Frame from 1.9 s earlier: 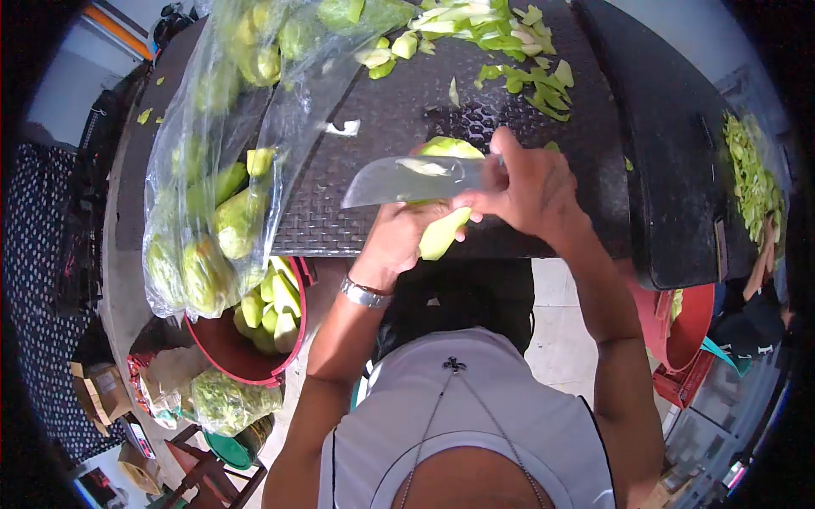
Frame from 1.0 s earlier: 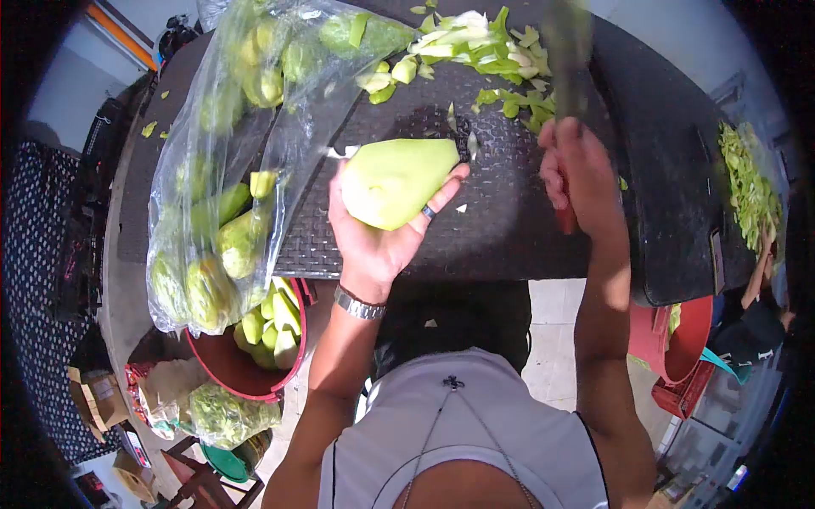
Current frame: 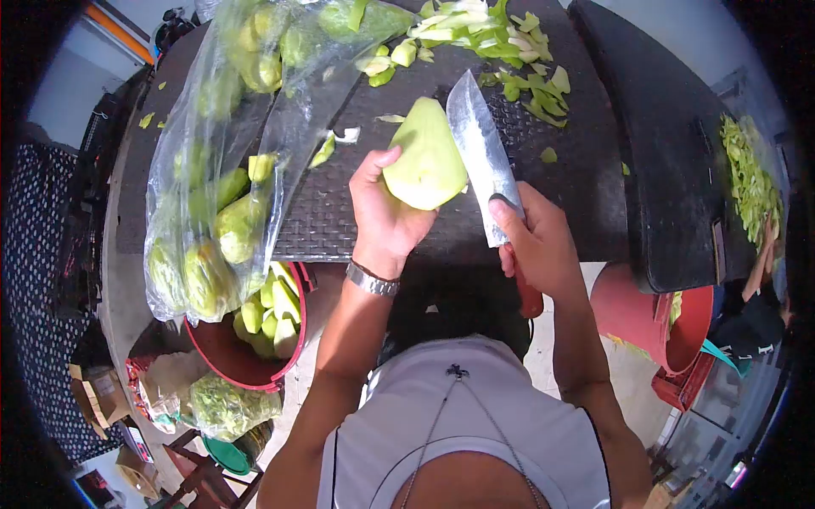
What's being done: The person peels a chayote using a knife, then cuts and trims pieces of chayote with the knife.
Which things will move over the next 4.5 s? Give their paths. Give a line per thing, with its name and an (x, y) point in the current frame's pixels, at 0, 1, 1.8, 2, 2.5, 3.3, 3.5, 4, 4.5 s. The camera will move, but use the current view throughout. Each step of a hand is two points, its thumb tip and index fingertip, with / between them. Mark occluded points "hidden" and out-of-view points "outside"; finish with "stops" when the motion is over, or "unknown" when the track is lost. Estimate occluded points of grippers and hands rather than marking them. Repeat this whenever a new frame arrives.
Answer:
large knife with red-brown handle: (490, 172) (487, 195) (467, 204) (485, 200) (415, 202) (418, 190) (420, 191) (449, 179) (477, 199)
peeled pale green chayote: (425, 158) (446, 182) (434, 182) (400, 163) (400, 156) (417, 175) stops
left hand: (379, 144)/(425, 124) (424, 167)/(451, 152) (418, 171)/(458, 153) (376, 155)/(401, 120) (342, 149)/(397, 115) (376, 173)/(403, 138) (410, 186)/(399, 146) (453, 195)/(423, 139) (392, 166)/(421, 146)
right hand: (496, 203)/(489, 209) (485, 219)/(486, 230) (468, 223)/(458, 223) (491, 214)/(478, 218) (468, 259)/(458, 219) (451, 247)/(457, 214) (458, 251)/(461, 222) (469, 240)/(470, 223) (493, 226)/(492, 234)

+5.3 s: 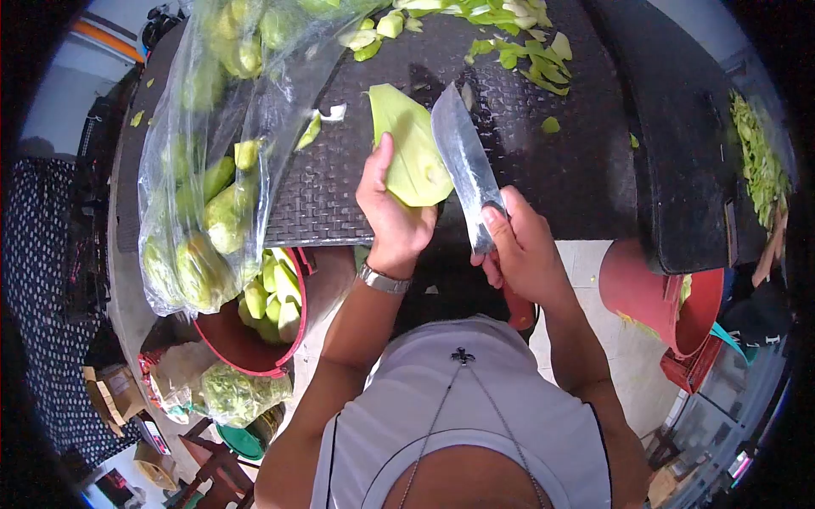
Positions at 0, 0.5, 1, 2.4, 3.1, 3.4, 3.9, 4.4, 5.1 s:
large knife with red-brown handle: (472, 181) (459, 184) (457, 183) (531, 115) (535, 116) (535, 115) (534, 115) (539, 117) (422, 113)
peeled pale green chayote: (411, 150) (419, 156) (429, 160) hidden hidden hidden hidden hidden hidden
green chayote: (228, 218) (228, 218) (228, 218) (228, 218) (234, 210) (240, 211) (238, 198) (242, 198) (413, 132)
left hand: (375, 138)/(406, 118) (393, 138)/(448, 120) (391, 136)/(445, 123) (132, 307)/(117, 298) (248, 225)/(231, 193) (246, 237)/(232, 189) (249, 214)/(228, 175) (237, 222)/(222, 171) (456, 170)/(425, 111)
right hand: (489, 208)/(485, 222) (471, 212)/(460, 210) (471, 197)/(453, 206) (533, 126)/(533, 137) (533, 122)/(534, 136) (536, 124)/(536, 140) (533, 125)/(538, 142) (532, 133)/(536, 138) (477, 158)/(524, 151)

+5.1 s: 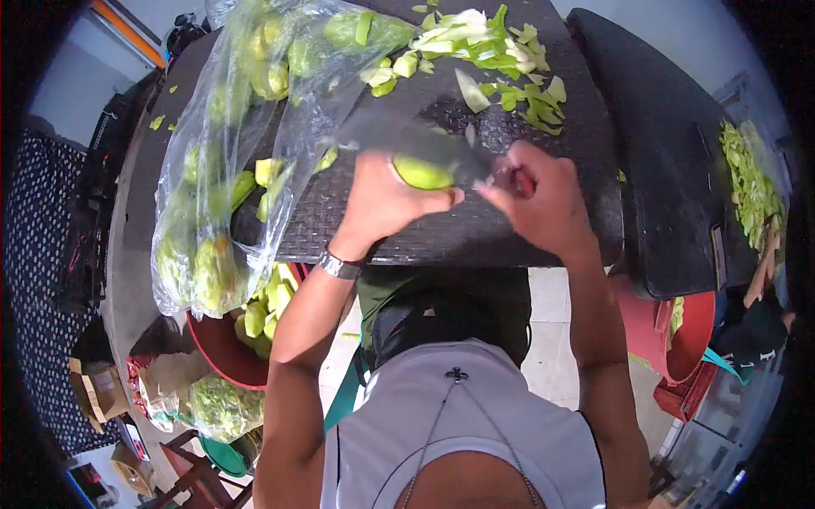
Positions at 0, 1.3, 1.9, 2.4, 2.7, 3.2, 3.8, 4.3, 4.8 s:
large knife with red-brown handle: (433, 146) (498, 116) (485, 134) (438, 208) (482, 151) (509, 102) (440, 181) (496, 141) (434, 197)
green chayote: (424, 163) (420, 160) (417, 161) (448, 175) (446, 189) (416, 147) (444, 186) (438, 185) (446, 182)
left hand: (459, 197)/(436, 145) (420, 161)/(421, 127) (384, 145)/(419, 128) (474, 209)/(447, 149) (474, 231)/(447, 161) (393, 151)/(411, 128) (472, 207)/(447, 147) (471, 222)/(439, 149) (467, 228)/(445, 155)
right hand: (478, 187)/(518, 182) (527, 149)/(540, 184) (509, 171)/(528, 197) (473, 230)/(518, 209) (497, 182)/(537, 179) (538, 136)/(551, 175) (487, 210)/(524, 202) (518, 161)/(549, 174) (480, 214)/(511, 201)

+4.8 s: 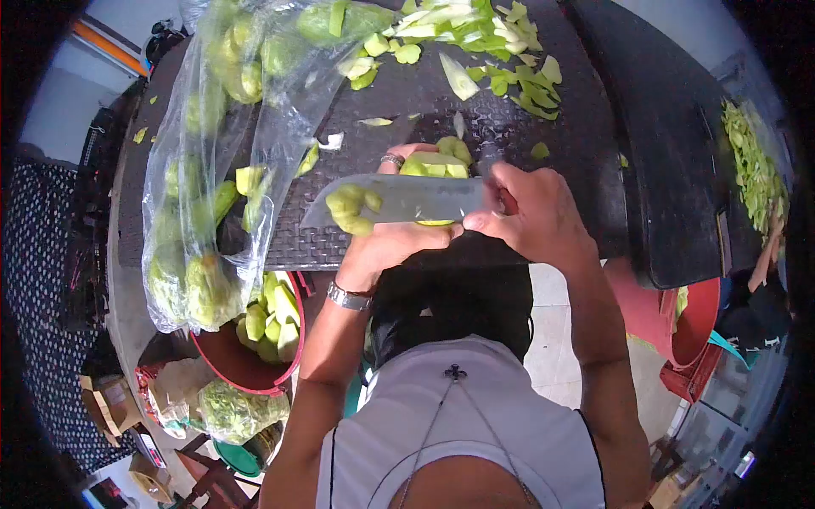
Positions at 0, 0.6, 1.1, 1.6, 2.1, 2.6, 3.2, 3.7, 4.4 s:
large knife with red-brown handle: (420, 200) (494, 103) (406, 231) (399, 237) (428, 208) (431, 172) (449, 123) (400, 208) (429, 180)
green chayote: (433, 182) (387, 183) (419, 184) (415, 185) (405, 174) (392, 186) (404, 172) (413, 163) (410, 153)
left hand: (458, 230)/(430, 152) (325, 149)/(399, 133) (374, 149)/(426, 145) (379, 164)/(415, 149) (358, 166)/(395, 135) (340, 167)/(377, 132) (350, 138)/(398, 126) (364, 155)/(419, 140) (366, 146)/(403, 131)
right hand: (470, 216)/(505, 199) (524, 134)/(542, 168) (441, 253)/(491, 226) (429, 265)/(478, 223) (453, 233)/(498, 207) (465, 194)/(505, 185) (489, 154)/(517, 190) (431, 243)/(484, 213) (461, 202)/(507, 191)

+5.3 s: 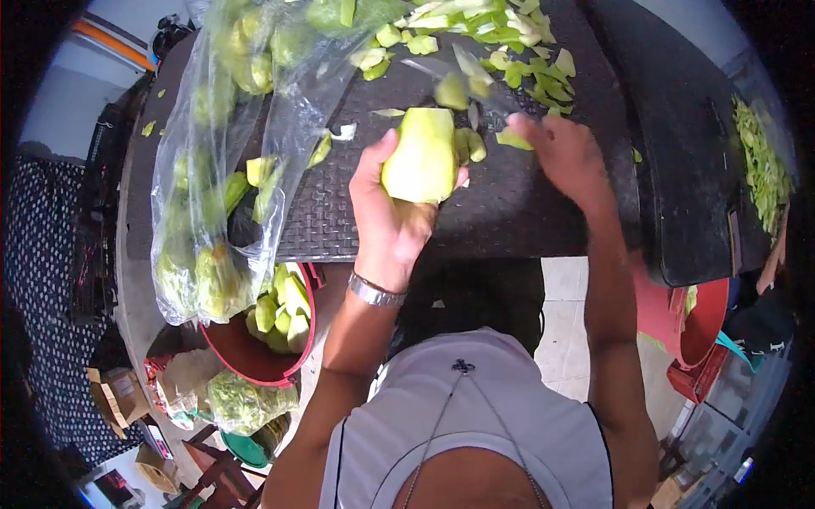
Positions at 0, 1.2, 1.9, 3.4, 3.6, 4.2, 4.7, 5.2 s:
large knife with red-brown handle: (484, 97) (430, 179) (431, 175) (452, 149) (434, 178) (429, 185) (507, 101) (423, 182)
green chayote: (420, 157) (430, 145) (445, 147) (440, 166) (447, 145) (444, 152) (420, 167) (437, 154)
left hand: (383, 132)/(418, 119) (384, 130)/(423, 122) (396, 146)/(428, 133) (398, 132)/(440, 126) (401, 137)/(449, 131) (381, 154)/(425, 135) (361, 143)/(428, 128) (392, 138)/(436, 132)
right hand: (506, 124)/(546, 148) (470, 199)/(511, 181) (476, 193)/(516, 181) (483, 188)/(524, 193) (466, 211)/(513, 195) (476, 212)/(510, 194) (536, 130)/(567, 156) (466, 225)/(497, 193)

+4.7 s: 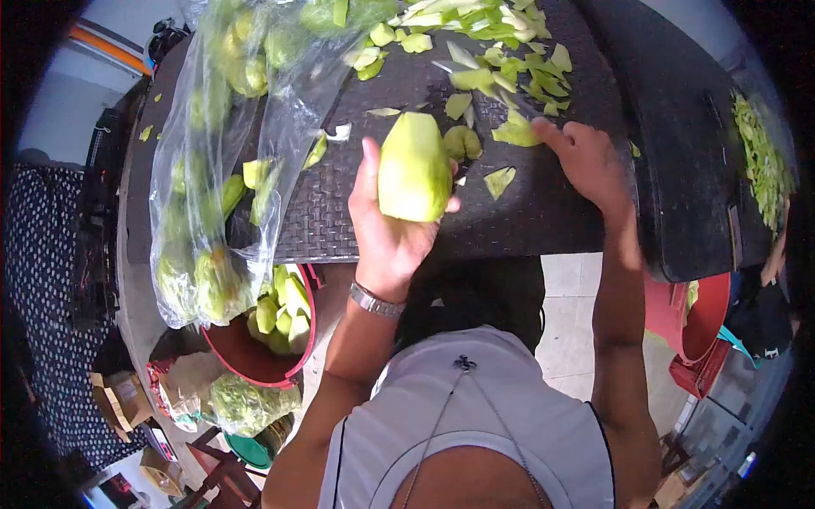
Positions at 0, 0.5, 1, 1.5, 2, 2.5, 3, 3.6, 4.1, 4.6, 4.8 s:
large knife with red-brown handle: (503, 98) (419, 182) (417, 196) (409, 197) (460, 130) (493, 97) (410, 212) (414, 189) (428, 168) (410, 219) (485, 110)
green chayote: (415, 167) (432, 153) (432, 158) (437, 148) (425, 160) (422, 172) (437, 158) (436, 151) (428, 159) (435, 159) (424, 171)
left hand: (355, 144)/(422, 127) (386, 138)/(431, 131) (380, 144)/(422, 133) (396, 143)/(433, 132) (383, 139)/(414, 121) (374, 150)/(430, 132) (399, 136)/(452, 141) (394, 148)/(420, 126) (380, 141)/(418, 130) (402, 139)/(446, 144) (390, 138)/(427, 135)
right hand: (532, 126)/(565, 152) (462, 224)/(494, 191) (455, 223)/(494, 185) (443, 232)/(496, 200) (488, 177)/(523, 178) (515, 138)/(541, 140) (445, 246)/(492, 202) (462, 219)/(494, 199) (467, 203)/(509, 183) (448, 247)/(486, 198) (505, 163)/(539, 154)

